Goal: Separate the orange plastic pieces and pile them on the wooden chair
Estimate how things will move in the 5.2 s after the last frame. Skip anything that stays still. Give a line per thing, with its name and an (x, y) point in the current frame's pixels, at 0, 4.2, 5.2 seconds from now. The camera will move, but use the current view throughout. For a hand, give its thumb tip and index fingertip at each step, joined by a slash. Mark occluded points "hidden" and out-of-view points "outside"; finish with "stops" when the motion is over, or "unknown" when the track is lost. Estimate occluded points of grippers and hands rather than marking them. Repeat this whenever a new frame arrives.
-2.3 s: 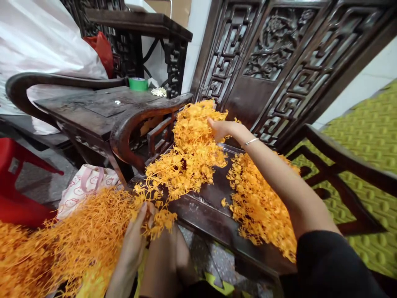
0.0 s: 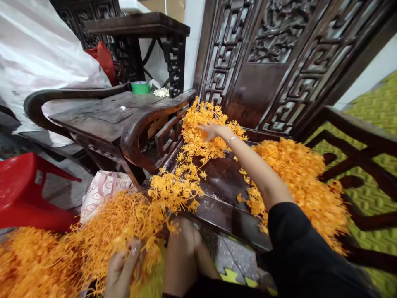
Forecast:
orange plastic branching sprig: (152, 217) outside outside
tangled heap of orange plastic sprigs: (205, 134) (201, 144) (201, 144)
left hand: (137, 246)/(136, 270) outside outside
right hand: (200, 142)/(197, 129) outside outside

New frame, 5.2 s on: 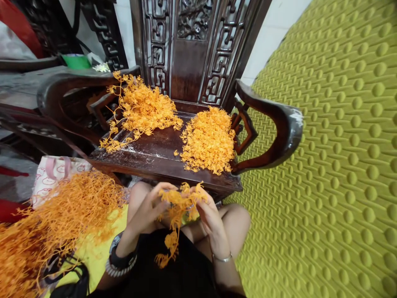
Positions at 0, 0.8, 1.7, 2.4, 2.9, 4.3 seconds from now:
orange plastic branching sprig: (177, 211) (191, 225) (101, 225) (118, 214) (131, 205) (162, 225)
orange plastic branching sprig: hidden hidden (253, 216) (176, 200) hidden (184, 193)
left hand: (173, 200)/(174, 188) (180, 203)/(180, 212) (57, 219)/(87, 246) unknown
right hand: (193, 197)/(191, 192) (208, 184)/(207, 186) (272, 216)/(257, 215) (183, 205)/(184, 199) unknown

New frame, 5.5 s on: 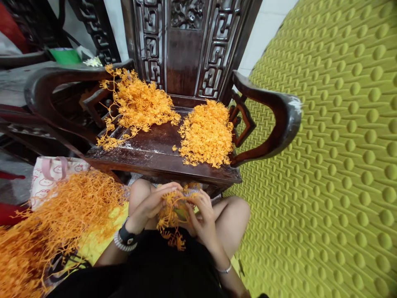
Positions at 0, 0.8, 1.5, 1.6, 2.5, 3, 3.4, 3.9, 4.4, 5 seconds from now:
orange plastic branching sprig: (172, 214) (180, 205) (174, 206) (173, 207) (180, 207) (179, 210) (180, 224) (199, 214) (212, 207) (205, 205)
small orange plastic flower piece: hidden hidden hidden hidden (170, 173) (176, 176) (116, 166) (183, 150) (186, 146) hidden
left hand: (177, 191)/(181, 191) (177, 189)/(176, 182) (162, 173)/(164, 176) (149, 167)/(153, 171) (172, 190)/(173, 187) (165, 183)/(163, 197) (111, 164)/(112, 179) (182, 149)/(181, 156) (184, 152)/(189, 146) (184, 157)/(190, 151)
right hand: (188, 205)/(184, 201) (192, 196)/(190, 198) (176, 203)/(172, 218) (176, 207)/(173, 223) (184, 202)/(177, 215) (177, 209)/(179, 227) (184, 223)/(193, 244) (211, 209)/(205, 224) (226, 205)/(218, 218) (214, 201)/(209, 214)

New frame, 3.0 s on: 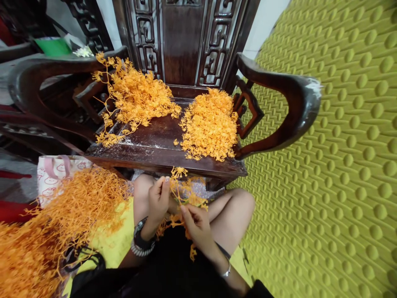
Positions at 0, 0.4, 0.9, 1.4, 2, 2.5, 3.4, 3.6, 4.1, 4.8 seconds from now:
orange plastic branching sprig: (183, 207) (185, 222) (204, 211) (217, 202) (210, 201) (195, 203) (188, 215) (186, 218) (178, 219) (190, 216)
small orange plastic flower piece: (179, 172) (115, 165) (185, 145) (187, 140) hidden hidden hidden hidden hidden hidden
left hand: (168, 180)/(166, 194) (110, 163)/(112, 179) (184, 143)/(183, 151) (186, 147)/(191, 140) (187, 152)/(193, 146) (180, 158)/(185, 162) (189, 178)/(190, 185) (183, 171)/(194, 184) (168, 172)/(167, 193) (137, 136)/(144, 149)
right hand: (181, 206)/(183, 224) (189, 220)/(198, 241) (217, 206)/(211, 220) (232, 201)/(224, 214) (219, 197)/(214, 210) (195, 202)/(194, 215) (195, 208)/(198, 223) (193, 207)/(194, 226) (178, 212)/(185, 229) (199, 210)/(200, 227)

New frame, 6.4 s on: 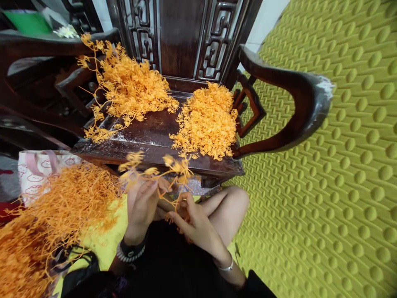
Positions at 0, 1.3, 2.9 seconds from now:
orange plastic branching sprig: (163, 178) (157, 172) (76, 194)
left hand: (158, 181)/(162, 190) (157, 177)/(167, 166) (50, 195)/(77, 210)
right hand: (173, 213)/(175, 207) (176, 200)/(165, 190) (223, 153)/(218, 166)

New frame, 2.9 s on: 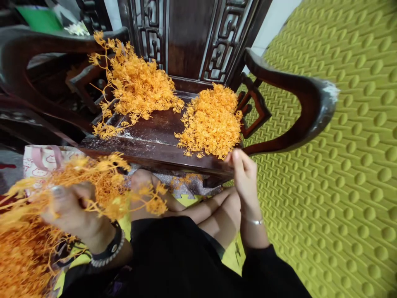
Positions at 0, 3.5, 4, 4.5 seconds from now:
orange plastic branching sprig: (93, 186) hidden (146, 160) (105, 165)
handful of orange plastic flower pieces: (230, 159) (206, 200) (187, 202) (179, 210)
right hand: (232, 152)/(226, 165) (207, 195)/(205, 212) (187, 194)/(174, 195) (163, 206)/(171, 218)

